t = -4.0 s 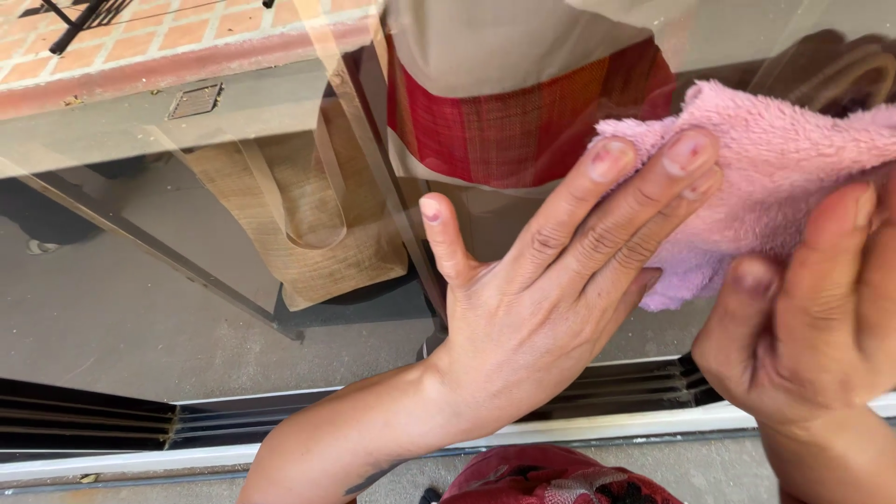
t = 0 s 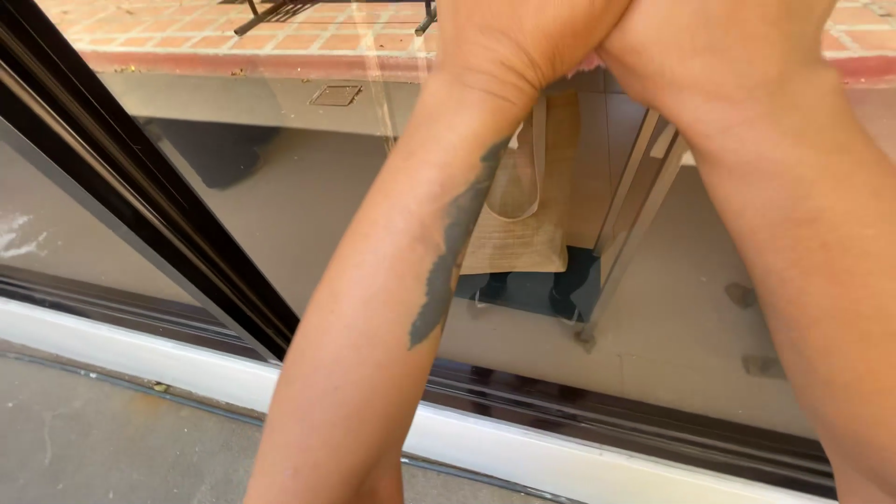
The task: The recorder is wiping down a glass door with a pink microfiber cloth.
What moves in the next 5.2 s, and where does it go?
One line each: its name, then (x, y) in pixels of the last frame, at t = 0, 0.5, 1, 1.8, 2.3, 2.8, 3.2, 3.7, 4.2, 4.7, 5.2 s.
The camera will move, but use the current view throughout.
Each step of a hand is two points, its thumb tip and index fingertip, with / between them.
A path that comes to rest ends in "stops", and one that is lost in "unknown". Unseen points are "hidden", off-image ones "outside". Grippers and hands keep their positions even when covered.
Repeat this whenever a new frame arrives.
pink microfiber cloth: hidden (669, 31) (660, 58) (646, 94) (777, 67) (764, 206) (892, 125) outside outside outside outside

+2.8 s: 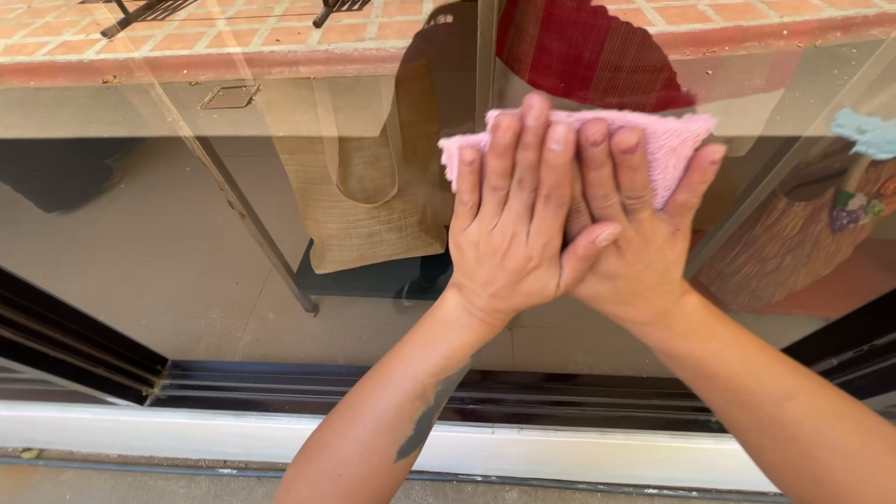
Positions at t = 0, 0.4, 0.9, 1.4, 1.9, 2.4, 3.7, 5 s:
pink microfiber cloth: (581, 165) (661, 76) (726, 128) (750, 221) (866, 120) (818, 234) (650, 161) (331, 192)
left hand: (619, 218)/(557, 120) (727, 182)/(647, 36) (786, 203)/(746, 92) (789, 288)/(771, 203) outside (863, 289)/(872, 215) (650, 225)/(643, 126) (315, 187)/(250, 116)
right hand: (542, 191)/(559, 134) (590, 131)/(636, 38) (673, 175)/(719, 106) (690, 247)/(734, 206) (777, 171)/(863, 91) (753, 254)/(839, 218) (582, 179)/(658, 138) (360, 198)/(378, 123)

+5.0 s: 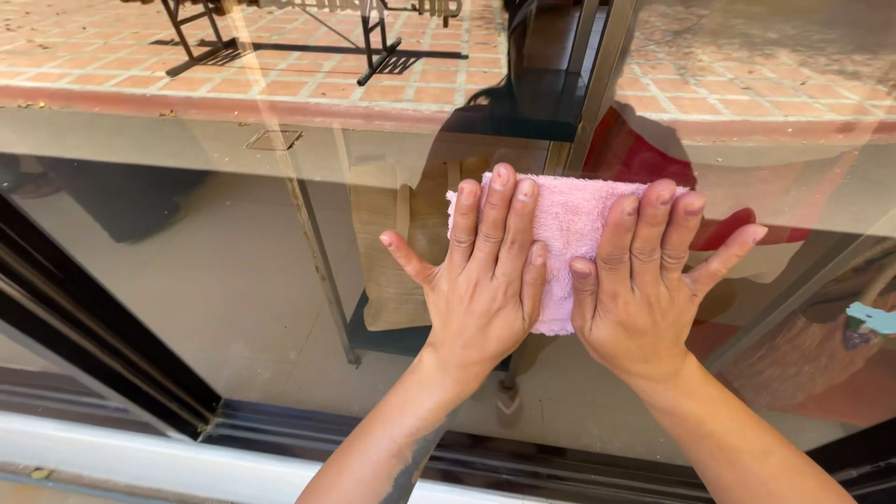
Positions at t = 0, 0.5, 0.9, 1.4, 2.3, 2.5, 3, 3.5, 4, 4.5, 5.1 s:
pink microfiber cloth: (563, 245) (537, 217) (521, 177) (476, 160) (421, 99) (459, 62) (451, 79) (446, 107) (455, 78) (444, 84) (421, 103)
left hand: (548, 239)/(526, 181) (528, 197)/(501, 131) (514, 156)/(485, 84) (456, 146)/(414, 77) (402, 69)/outside (441, 33)/outside (432, 55)/outside (433, 80)/outside (440, 54)/outside (428, 71)/outside (403, 85)/outside
right hand: (573, 251)/(619, 196) (546, 212)/(602, 145) (523, 181)/(603, 98) (453, 177)/(536, 82) (420, 98)/outside (467, 63)/outside (462, 87)/outside (463, 119)/(513, 33) (458, 84)/outside (443, 88)/outside (426, 113)/(459, 1)

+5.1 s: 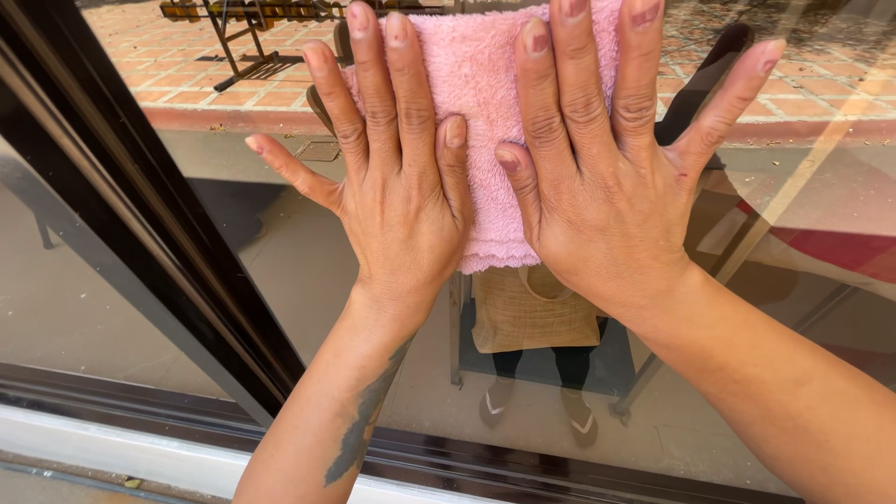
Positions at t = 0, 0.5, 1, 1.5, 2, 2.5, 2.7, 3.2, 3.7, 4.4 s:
pink microfiber cloth: (483, 126) (485, 119) (531, 112) (540, 82) (474, 92) (499, 101) (555, 100) (708, 88) (695, 80) (419, 57)
left hand: (464, 109)/(403, 35) (465, 97)/(412, 17) (521, 101)/(475, 12) (527, 64)/outside (465, 71)/outside (485, 84)/(428, 5) (542, 85)/(494, 2) (706, 82)/outside (679, 71)/outside (412, 37)/outside
right hand: (490, 136)/(523, 27) (484, 124)/(523, 19) (531, 114)/(586, 15) (541, 83)/outside (450, 114)/(534, 2) (497, 116)/(552, 18) (552, 120)/(620, 21) (696, 118)/(806, 23) (688, 105)/(801, 10) (416, 71)/outside

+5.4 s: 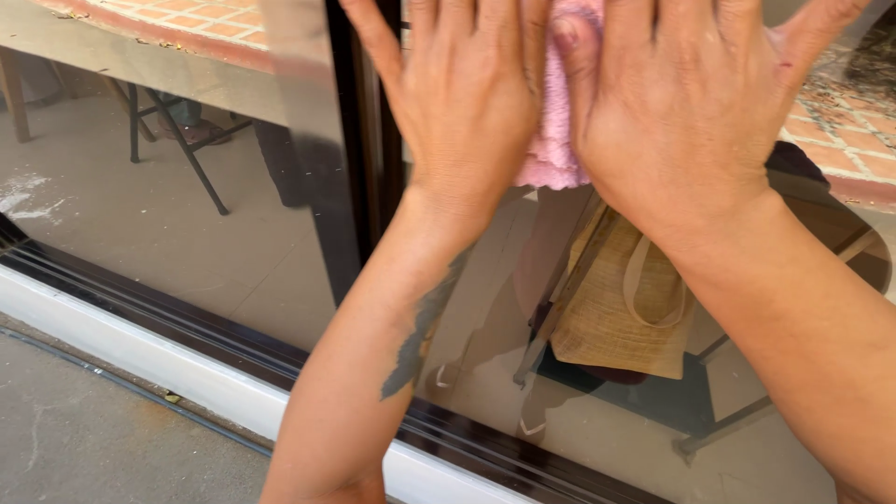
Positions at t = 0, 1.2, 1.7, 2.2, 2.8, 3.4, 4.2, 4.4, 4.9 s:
pink microfiber cloth: (560, 63) (557, 76) (562, 171) (577, 116) (552, 168) (672, 142) (615, 187) (585, 240) (615, 237)
left hand: outside (552, 92)/(523, 21) (544, 201)/(540, 150) (571, 103)/(577, 71) (554, 214)/(557, 160) (667, 163)/(683, 104) (605, 211)/(604, 154) (580, 258)/(577, 211) (618, 250)/(617, 195)

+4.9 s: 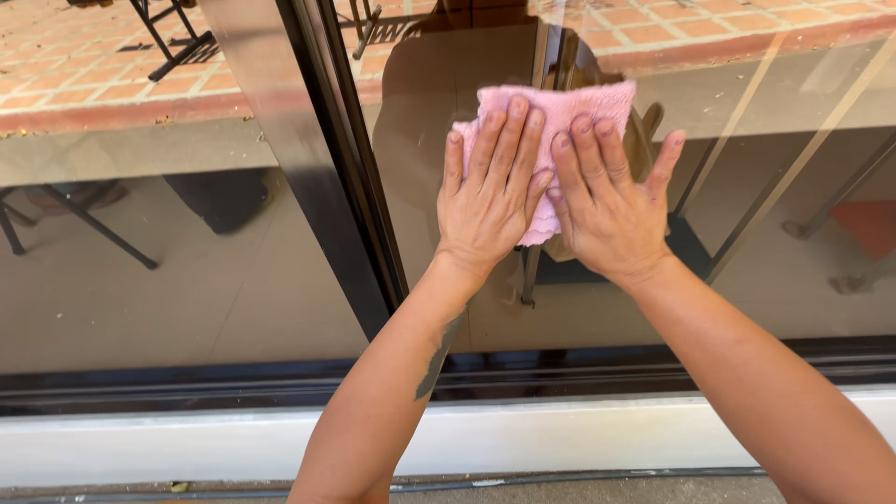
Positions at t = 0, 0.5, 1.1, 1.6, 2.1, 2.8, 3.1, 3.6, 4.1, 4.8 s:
pink microfiber cloth: (543, 151) (605, 129) (622, 187) (652, 146) (628, 230) (659, 231) (589, 153) (638, 187) (446, 212) (540, 184)
left hand: (550, 163)/(533, 107) (608, 159)/(593, 93) (636, 211)/(617, 150) (668, 181)/(648, 111) (639, 248)/(636, 199) (668, 260)/(678, 208) (611, 183)/(591, 120) (650, 210)/(652, 154) (476, 232)/(432, 184) (553, 205)/(536, 152)
right hand: (547, 177)/(559, 128) (591, 182)/(623, 125) (622, 226)/(653, 180) (642, 197)/(680, 144) (627, 258)/(655, 222) (651, 261)/(681, 223) (588, 192)/(616, 141) (635, 222)/(658, 181) (491, 248)/(479, 204) (535, 226)/(562, 181)

